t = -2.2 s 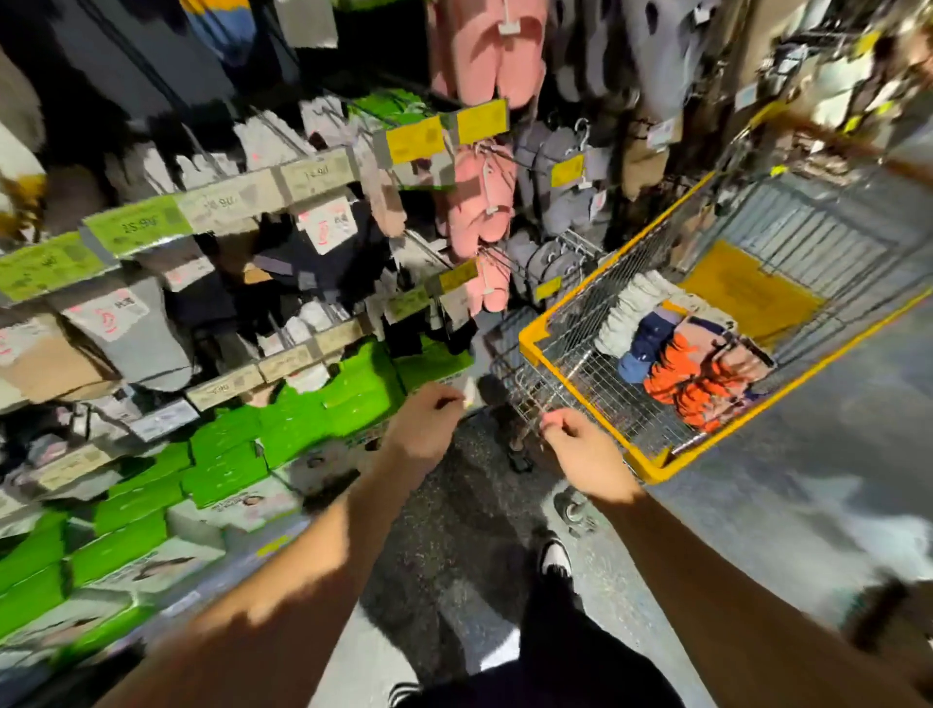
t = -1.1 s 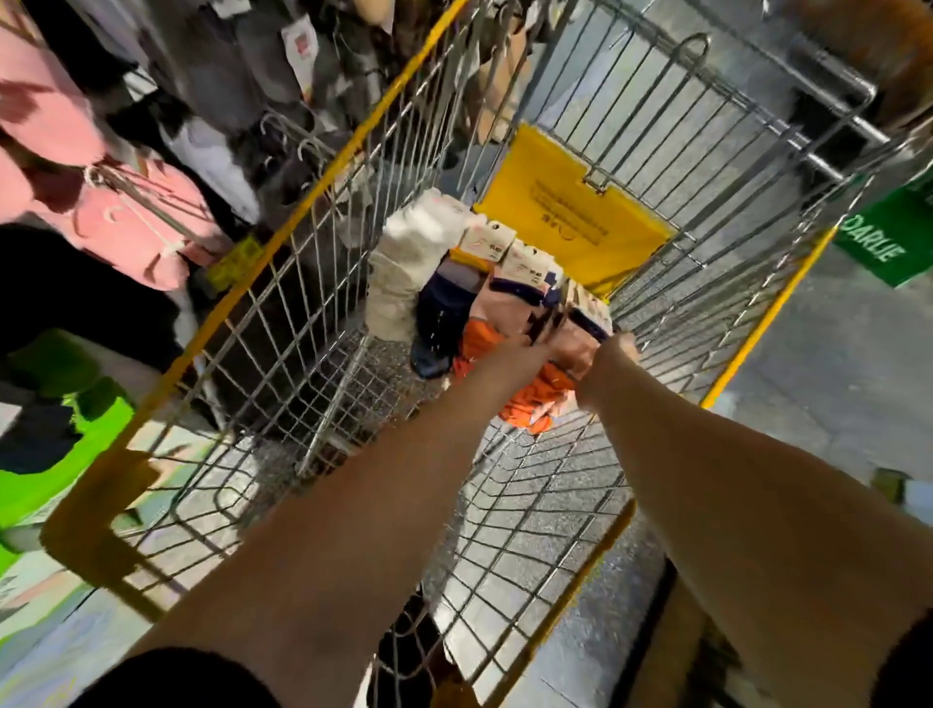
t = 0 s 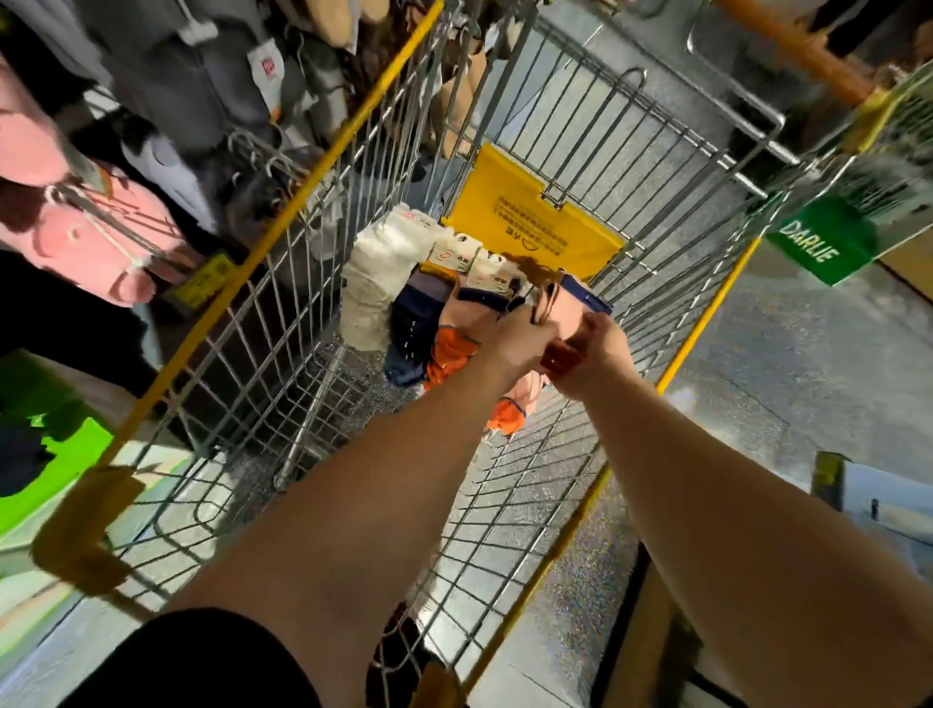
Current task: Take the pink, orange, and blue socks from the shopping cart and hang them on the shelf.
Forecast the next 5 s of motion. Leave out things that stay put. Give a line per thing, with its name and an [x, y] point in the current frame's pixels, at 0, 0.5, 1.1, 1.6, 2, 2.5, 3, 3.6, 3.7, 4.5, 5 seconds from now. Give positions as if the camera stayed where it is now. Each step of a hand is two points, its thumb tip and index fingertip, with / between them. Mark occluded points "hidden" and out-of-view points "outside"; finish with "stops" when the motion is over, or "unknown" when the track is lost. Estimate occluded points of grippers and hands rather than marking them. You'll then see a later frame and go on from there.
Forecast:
pink, orange and blue sock pair: [570, 321] [541, 411] hidden hidden hidden hidden hidden hidden hidden hidden hidden
left hand: [549, 324]/[548, 328] [513, 521]/[495, 455] unknown
right hand: [578, 319]/[577, 329] [613, 389]/[538, 435] unknown

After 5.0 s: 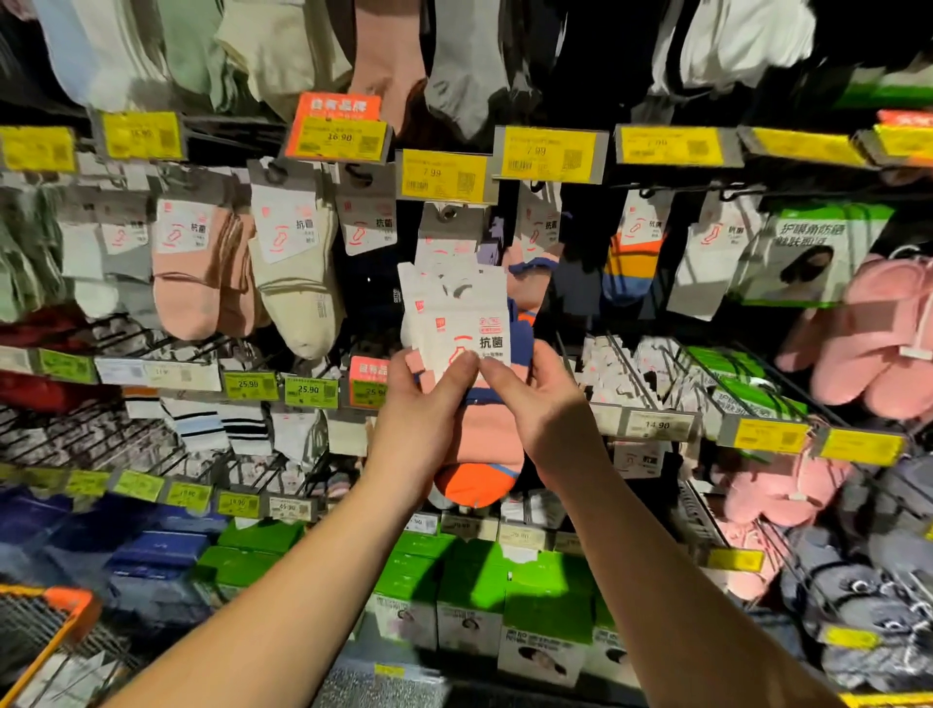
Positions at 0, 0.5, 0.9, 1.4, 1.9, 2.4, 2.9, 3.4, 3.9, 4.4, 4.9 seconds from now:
pink, orange and blue sock pair: [478, 409] [532, 356] [544, 287] [542, 287] [548, 282] [537, 270] [561, 246] [561, 246] [561, 246] hidden hidden
pink, orange and blue sock pair: hidden [435, 371] [444, 360] [456, 359] [457, 357] [460, 366] [488, 399] [510, 402] [565, 331] [549, 288] [538, 282]
left hand: [460, 350]/[438, 345] [394, 332]/[400, 336] [405, 308]/[413, 314] [416, 309]/[430, 313] [418, 297]/[427, 308] [415, 316]/[423, 318] [462, 348]/[462, 352] [485, 359]/[463, 350] [423, 337]/[421, 330] [427, 331]/[424, 324] [439, 324]/[436, 318]
right hand: [484, 365]/[483, 342] [551, 312]/[548, 292] [550, 232]/[551, 220] [545, 233]/[547, 222] [559, 232]/[560, 238] [561, 259]/[593, 285] [513, 355]/[509, 346] [518, 381]/[520, 359] [582, 274]/[577, 268] [563, 227]/[563, 229] [557, 229]/[572, 258]

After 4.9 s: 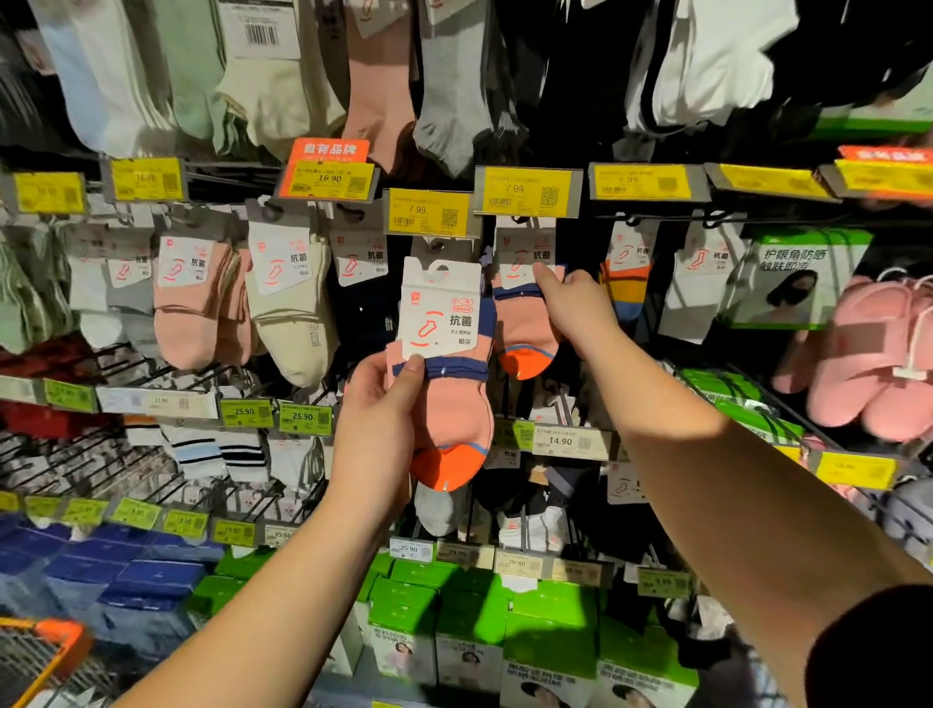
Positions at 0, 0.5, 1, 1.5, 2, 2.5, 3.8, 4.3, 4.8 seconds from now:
pink, orange and blue sock pair: [450, 390] [457, 397] [509, 376] [528, 316] [525, 310] [523, 309] hidden hidden hidden
left hand: [423, 354]/[420, 348] [425, 362]/[427, 356] [481, 343]/[484, 338] [498, 284]/[514, 284] [505, 315]/[516, 310] [506, 363]/[510, 365] outside outside outside
right hand: [542, 259]/[559, 286] [567, 321]/[557, 340] [514, 336]/[504, 329] [541, 269]/[532, 263] [538, 268]/[542, 285] [544, 309]/[574, 325] outside unknown

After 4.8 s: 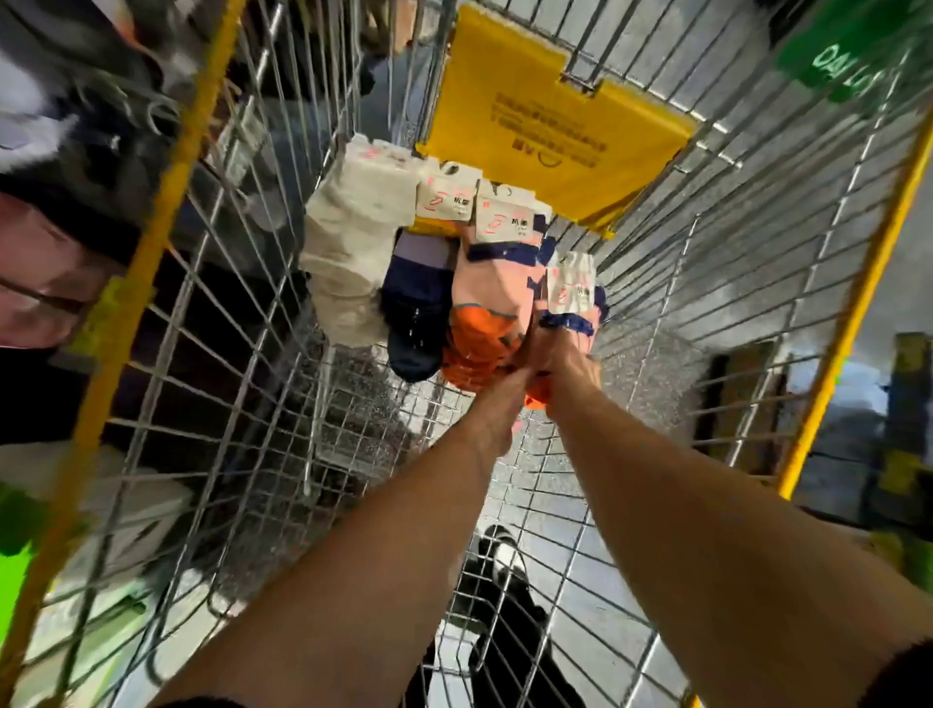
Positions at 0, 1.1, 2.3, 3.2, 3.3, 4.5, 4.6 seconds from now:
pink, orange and blue sock pair: [566, 324] [633, 287] hidden hidden hidden hidden hidden
left hand: [547, 363]/[547, 367] [662, 353]/[603, 316] unknown
right hand: [560, 319]/[544, 346] [652, 294]/[608, 318] unknown

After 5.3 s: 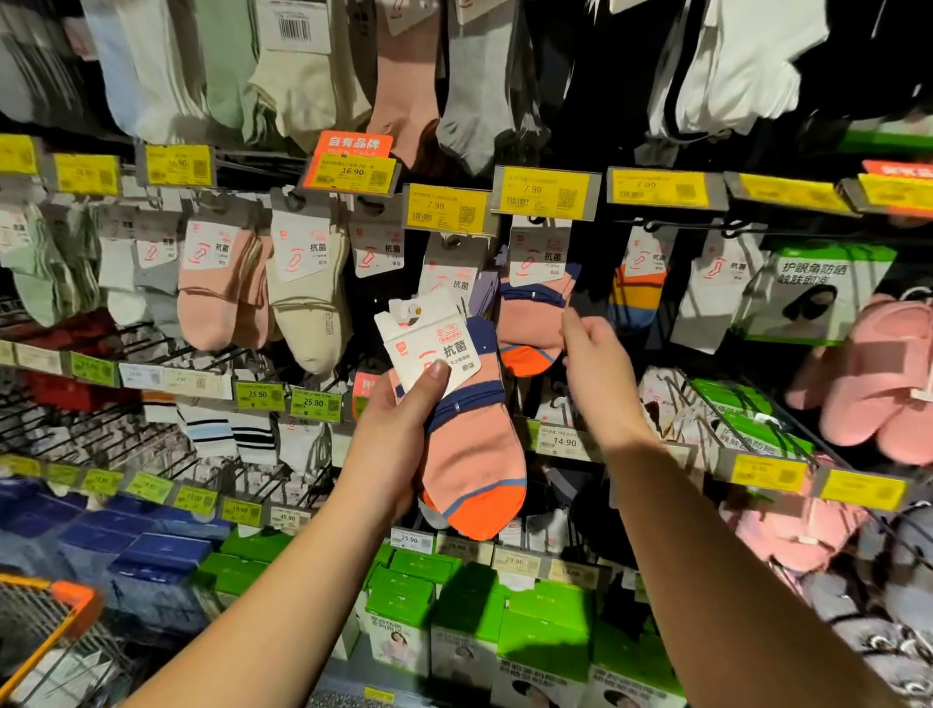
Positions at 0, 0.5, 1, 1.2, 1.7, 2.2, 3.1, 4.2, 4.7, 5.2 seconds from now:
pink, orange and blue sock pair: [468, 428] [491, 462] [509, 459] [549, 417] [545, 319] [544, 313] [543, 295] [543, 295] hidden hidden
pink, orange and blue sock pair: hidden hidden [445, 426] [443, 423] [448, 413] [444, 408] [443, 421] [538, 441] [554, 327] [550, 312]
left hand: [450, 363]/[442, 358] [466, 380]/[453, 384] [431, 389]/[438, 390] [403, 373]/[405, 369] [404, 363]/[413, 363] [409, 349]/[417, 356] [413, 360]/[405, 360] [447, 388]/[444, 386] [431, 366]/[425, 374] [431, 373]/[432, 374]
right hand: [573, 307]/[559, 331] [501, 404]/[494, 390] [528, 401]/[511, 383] [570, 359]/[561, 348] [558, 259]/[555, 257] [558, 258]/[556, 258] [579, 292]/[587, 318] [546, 400]/[537, 379] [568, 277]/[565, 274] [569, 269]/[569, 265]

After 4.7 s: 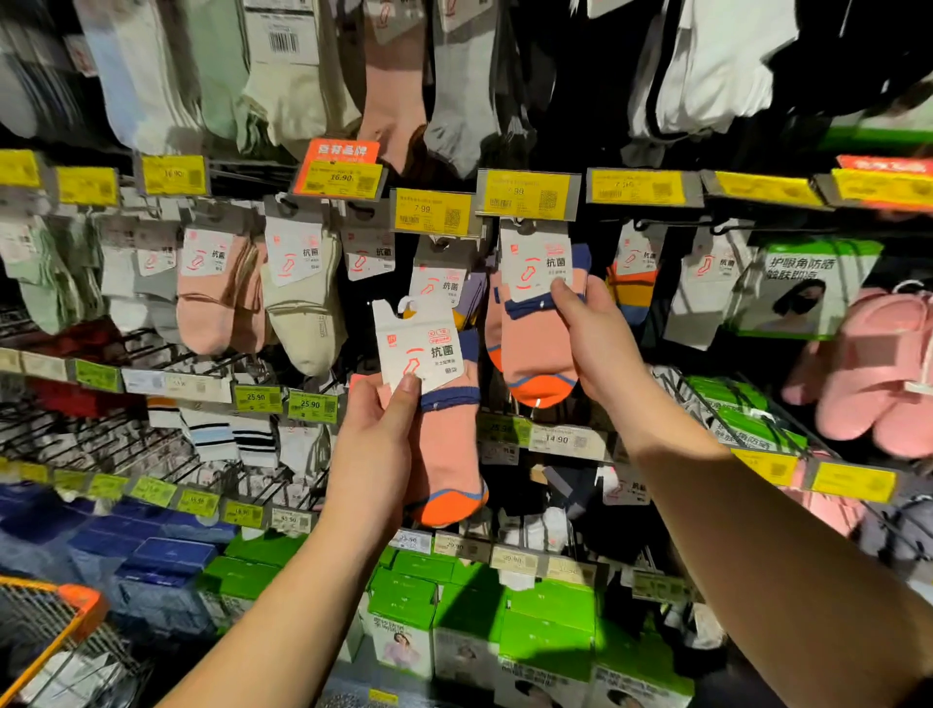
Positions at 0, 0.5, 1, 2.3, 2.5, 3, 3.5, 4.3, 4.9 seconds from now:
pink, orange and blue sock pair: [536, 326] [535, 312] [529, 308] [540, 284] [540, 284] hidden hidden hidden hidden
pink, orange and blue sock pair: [440, 422] [443, 425] [449, 427] [482, 419] [496, 403] [521, 323] [529, 312] [520, 303] [518, 307]
left hand: [416, 365]/[412, 373] [417, 372]/[419, 374] [428, 373]/[429, 378] [470, 368]/[466, 369] [486, 357]/[489, 355] [495, 290]/[496, 297] [505, 272]/[508, 281] [518, 320]/[514, 305] [547, 446]/[543, 430]
right hand: [551, 277]/[549, 274] [553, 270]/[554, 266] [548, 266]/[564, 289] [521, 381]/[502, 396] [518, 368]/[505, 356] [543, 282]/[533, 278] [547, 269]/[538, 272] [545, 271]/[553, 288] [599, 434]/[602, 441]

